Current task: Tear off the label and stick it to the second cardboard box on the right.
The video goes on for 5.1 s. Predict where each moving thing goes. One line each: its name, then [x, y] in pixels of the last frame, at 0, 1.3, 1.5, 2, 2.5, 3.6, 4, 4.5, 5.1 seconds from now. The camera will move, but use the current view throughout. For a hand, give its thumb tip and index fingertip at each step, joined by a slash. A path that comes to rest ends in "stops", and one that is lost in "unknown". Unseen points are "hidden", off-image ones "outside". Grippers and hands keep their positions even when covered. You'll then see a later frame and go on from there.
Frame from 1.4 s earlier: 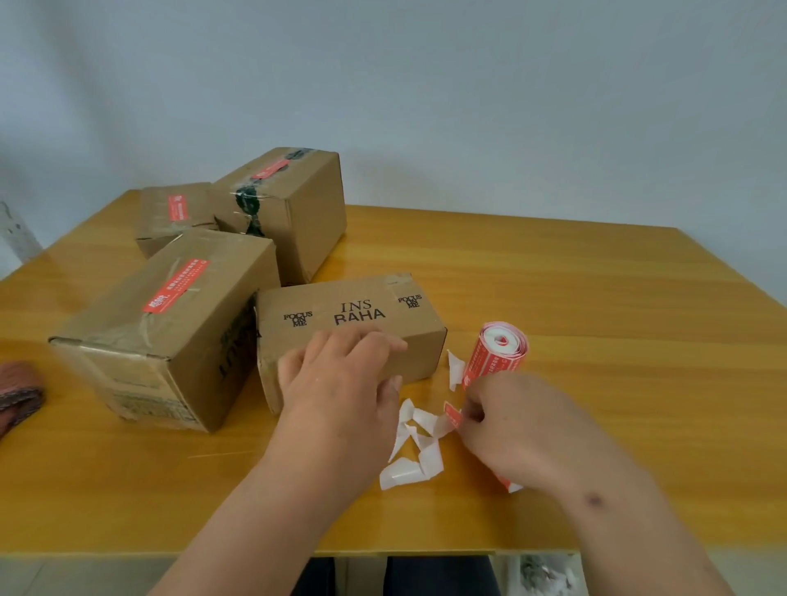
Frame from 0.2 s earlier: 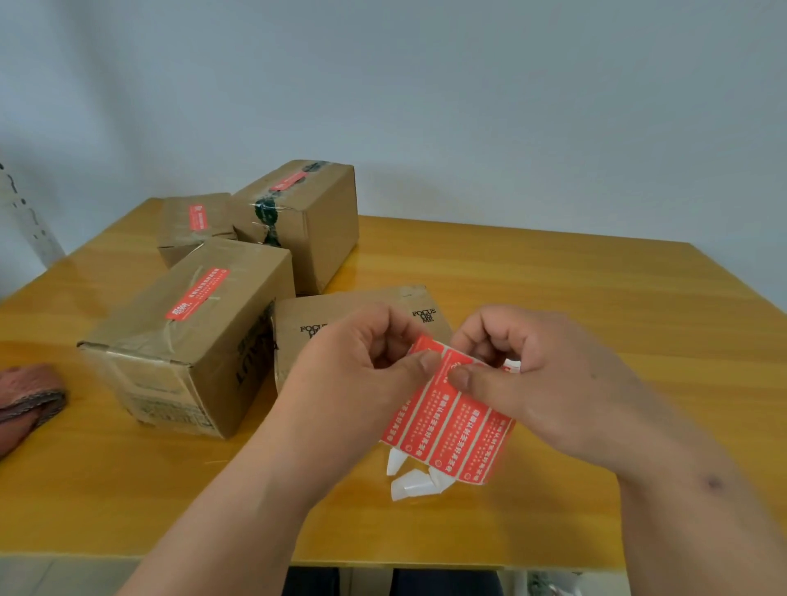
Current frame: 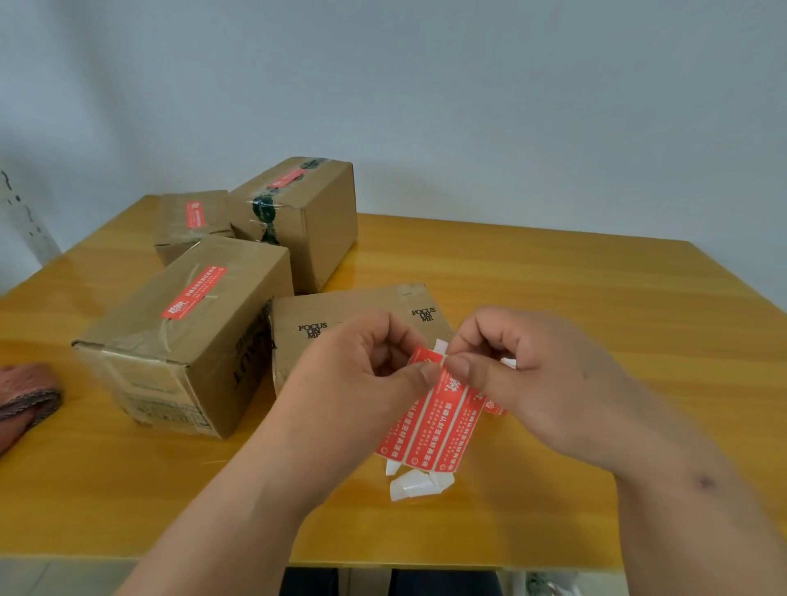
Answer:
roll of red labels: [453, 420] [461, 433] [455, 430] [465, 412] [466, 417] [473, 411] [477, 412] [485, 409] [496, 409]
red label sticker: hidden hidden hidden hidden hidden [418, 389] [425, 387] [428, 383] [431, 371]
left hand: [446, 357]/[433, 359] [442, 354]/[438, 389] [440, 348]/[435, 385] [439, 337]/[448, 352] [437, 343]/[437, 371] [441, 345]/[435, 355] [446, 362]/[442, 349] [445, 368]/[436, 335] [443, 354]/[431, 328]
right hand: [443, 352]/[453, 374] [444, 374]/[464, 391] [452, 373]/[466, 392] [432, 367]/[455, 382] [431, 372]/[455, 387] [426, 399]/[454, 390] [433, 397]/[452, 396] [436, 395]/[463, 391] [443, 388]/[471, 383]

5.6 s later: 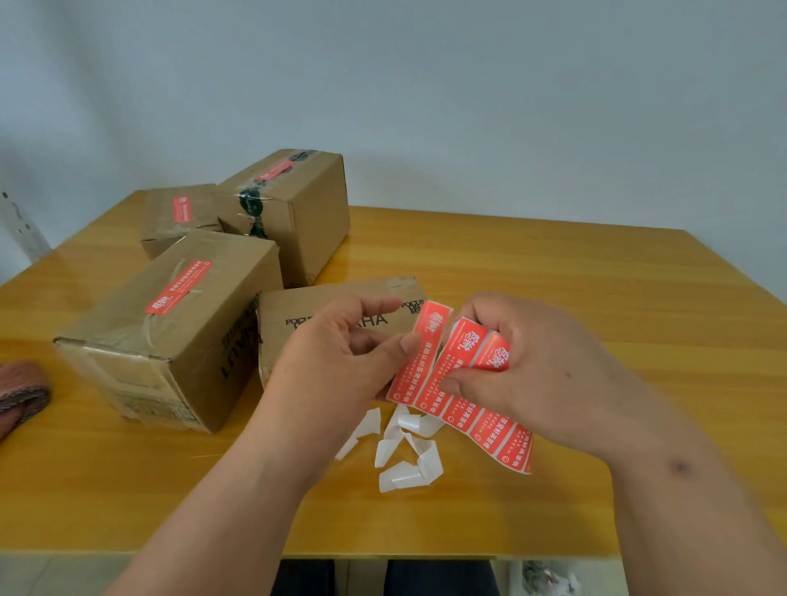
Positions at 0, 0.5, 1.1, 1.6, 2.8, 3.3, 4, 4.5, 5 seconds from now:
roll of red labels: [482, 399] [481, 400] [504, 389] [481, 384] [482, 398] stops
red label sticker: [419, 353] [417, 350] [394, 338] [411, 352] [423, 375] [430, 356] [431, 348] [431, 347] [422, 368]
left hand: [421, 337]/[408, 304] [420, 351]/[386, 274] [397, 342]/[360, 272] [410, 352]/[384, 286] [429, 365]/[422, 313] [422, 354]/[434, 357] [439, 347]/[441, 344] [442, 351]/[442, 349] [415, 338]/[424, 355]
right hand: [426, 379]/[447, 350] [431, 379]/[448, 349] [467, 363]/[478, 325] [482, 345]/[462, 334] [461, 324]/[462, 301] [445, 335]/[460, 301] [441, 333]/[458, 298] [437, 343]/[463, 315] [438, 355]/[458, 332]

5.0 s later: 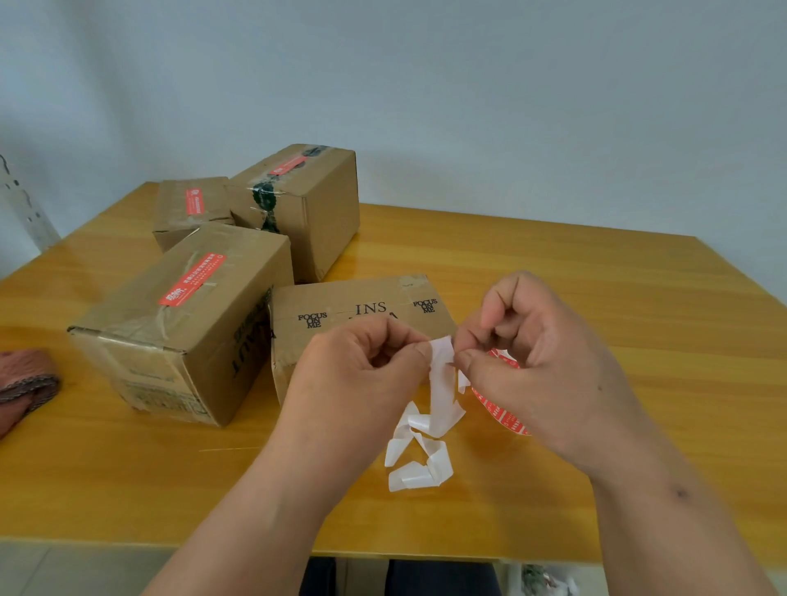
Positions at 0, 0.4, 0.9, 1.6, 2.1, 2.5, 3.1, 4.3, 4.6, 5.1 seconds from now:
red label sticker: [440, 369] [379, 313] [395, 301] [445, 334] [423, 346] [384, 325] [354, 285] [361, 301] stops
white label backing strip: [445, 391] [456, 347] [471, 438] stops
left hand: [434, 338]/[443, 355] [337, 292]/[357, 301] [366, 299]/[383, 309] [430, 324]/[415, 315] [402, 351]/[420, 343] [375, 325]/[378, 325] [331, 288]/[325, 295] [321, 279]/[319, 259] [321, 284]/[321, 259] [336, 287]/[333, 289]
right hand: [457, 356]/[480, 333] [493, 356]/[480, 354] [470, 331]/[439, 337] [451, 304]/[451, 298] [470, 292]/[469, 252] [405, 314]/[404, 313] [375, 262]/[374, 255] [386, 277]/[377, 272] stops

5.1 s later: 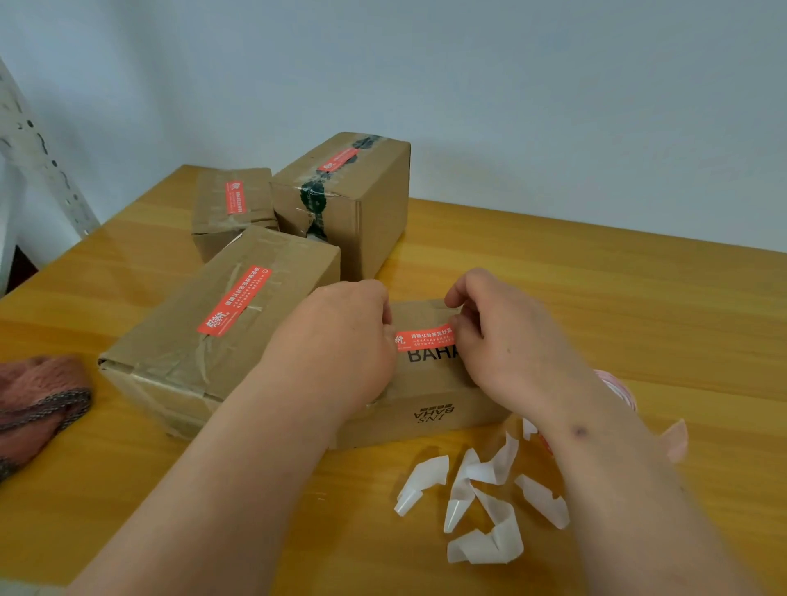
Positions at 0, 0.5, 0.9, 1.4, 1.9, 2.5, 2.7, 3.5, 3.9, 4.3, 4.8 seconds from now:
red label sticker: [423, 338] [424, 337] [423, 338] [429, 341] [433, 339] [429, 340] [426, 341] [418, 299] [441, 291] [439, 282] [464, 258]
INS BAHA cardboard box: [421, 375] [421, 375] [421, 375] [421, 375] [421, 375] [421, 375] [421, 375] [424, 342] [439, 320] [429, 315] [460, 279]
long taped cardboard box with red label: [223, 327] [223, 327] [223, 327] [223, 327] [223, 327] [223, 327] [223, 327] [223, 327] [223, 327] [223, 327] [356, 330]
left hand: [394, 313]/[390, 315] [385, 320]/[390, 318] [392, 323]/[392, 319] [390, 326]/[399, 324] [407, 323]/[412, 321] [392, 324]/[403, 316] [389, 332]/[393, 325] [411, 339]/[383, 288] [435, 352]/[416, 290] [268, 278]/[203, 206] [381, 386]/[367, 299]
right hand: [454, 308]/[443, 297] [445, 313]/[444, 286] [458, 297]/[455, 272] [476, 300]/[470, 280] [471, 302]/[474, 288] [470, 312]/[475, 292] [479, 312]/[476, 294] [467, 331]/[493, 250] [449, 325]/[467, 266] [418, 358]/[429, 300] [432, 323]/[408, 294]

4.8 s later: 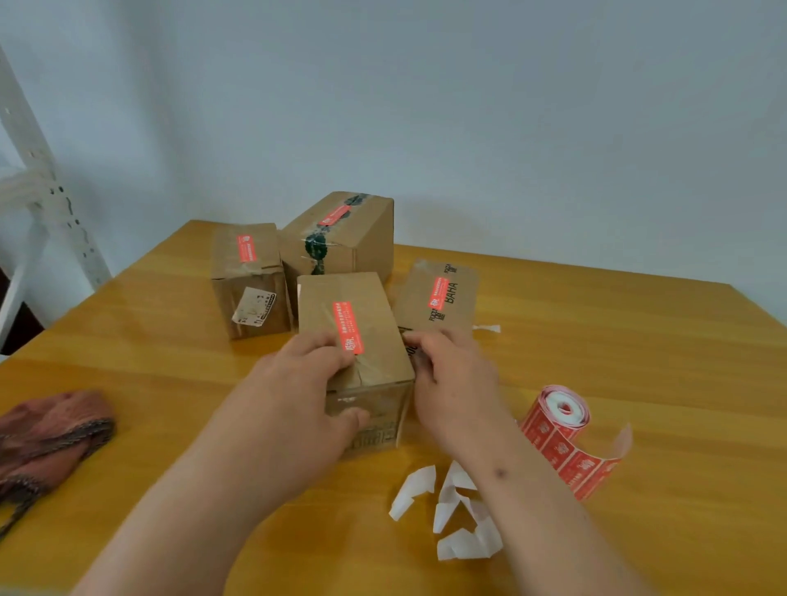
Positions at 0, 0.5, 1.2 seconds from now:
red label sticker: [439, 292] [477, 293] [483, 267]
INS BAHA cardboard box: [437, 310] [477, 306] [489, 275]
long taped cardboard box with red label: [352, 356] [408, 360] [421, 278]
left hand: [374, 397]/[361, 328] [403, 395]/[410, 340] [395, 305]/[406, 255]
right hand: [415, 347]/[395, 324] [458, 323]/[458, 332] [442, 295]/[446, 256]

